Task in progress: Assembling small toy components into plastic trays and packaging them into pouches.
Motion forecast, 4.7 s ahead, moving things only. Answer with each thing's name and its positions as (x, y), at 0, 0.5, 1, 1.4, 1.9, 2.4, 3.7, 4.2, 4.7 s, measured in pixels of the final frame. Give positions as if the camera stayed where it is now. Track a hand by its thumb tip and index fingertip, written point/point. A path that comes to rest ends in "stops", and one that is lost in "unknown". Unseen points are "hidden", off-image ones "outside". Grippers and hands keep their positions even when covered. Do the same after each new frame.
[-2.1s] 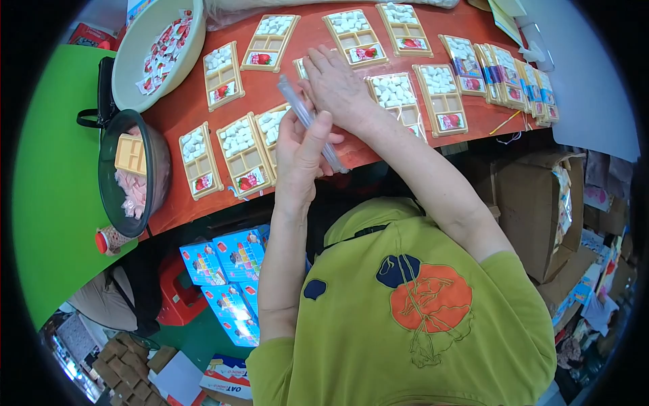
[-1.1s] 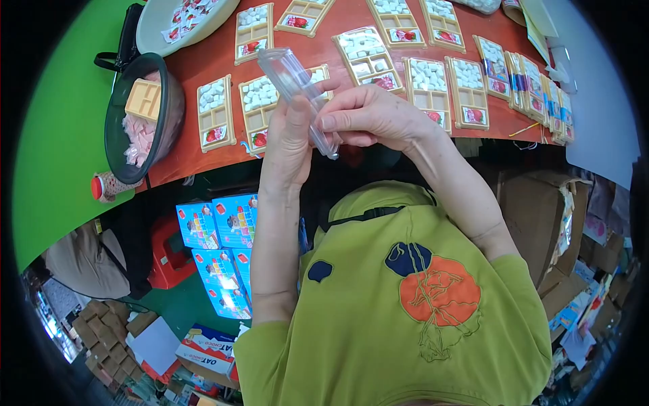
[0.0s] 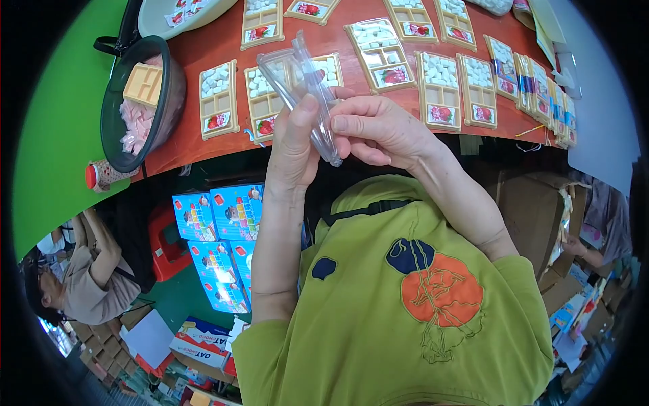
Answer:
stack of clear plastic lids: (297, 107) (261, 125) (299, 128) (301, 128) (292, 130) (307, 138) (323, 129) (331, 124) (330, 123)
beige tray with white pieces: (322, 86) (322, 86) (322, 86) (322, 86) (315, 97) (326, 101) (338, 96) (342, 92) (341, 90)
clear plastic lid: (315, 83) (318, 84) (321, 94) (322, 94) (314, 97) (325, 101) (336, 96) (340, 92) (339, 90)
left hand: (306, 91)/(326, 79) (277, 118)/(268, 98) (319, 126)/(302, 99) (321, 124)/(301, 99) (314, 127)/(302, 101) (333, 142)/(302, 108) (352, 144)/(317, 107) (360, 148)/(315, 109) (359, 148)/(316, 108)
right hand: (335, 119)/(328, 130) (350, 95)/(352, 103) (349, 106)/(355, 110) (374, 101)/(369, 94) (316, 92)/(308, 67) (328, 94)/(310, 73) (381, 116)/(373, 94) (380, 117)/(372, 94) (385, 117)/(379, 96)

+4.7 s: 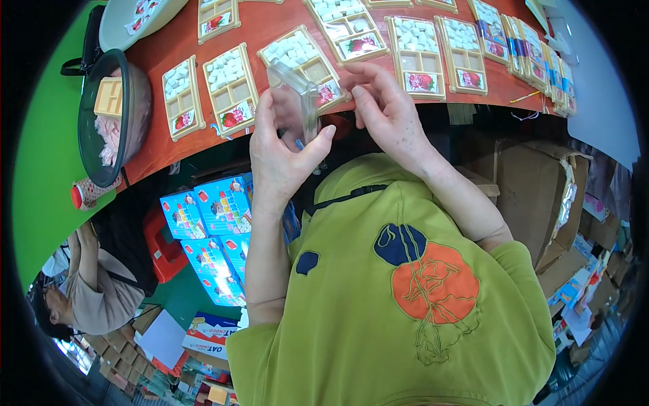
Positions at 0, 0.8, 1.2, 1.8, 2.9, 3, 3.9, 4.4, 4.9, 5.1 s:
stack of clear plastic lids: (295, 107) (274, 128) (250, 116) (231, 127) (233, 124) (238, 121) (258, 129) (258, 125) (197, 152) (206, 152)
beige tray with white pieces: (231, 89) (231, 89) (231, 89) (231, 89) (231, 89) (231, 89) (246, 82) (246, 83) (226, 97) (226, 97)
clear plastic lid: hidden hidden hidden hidden (234, 85) (234, 84) (247, 82) (247, 83) (226, 97) (226, 97)
left hand: (329, 130)/(280, 92) (299, 126)/(265, 99) (236, 103)/(264, 83) (228, 116)/(262, 92) (254, 126)/(231, 101) (261, 128)/(234, 100) (298, 145)/(231, 117) (287, 142)/(236, 119) (179, 156)/(211, 114) (186, 157)/(225, 113)
right hand: (356, 92)/(348, 70) (283, 66)/(282, 39) (285, 59)/(272, 39) (254, 146)/(259, 150) (261, 94)/(269, 96) (272, 97)/(277, 80) (262, 70)/(235, 53) (267, 78)/(248, 66) (214, 169)/(218, 163) (219, 164)/(225, 165)

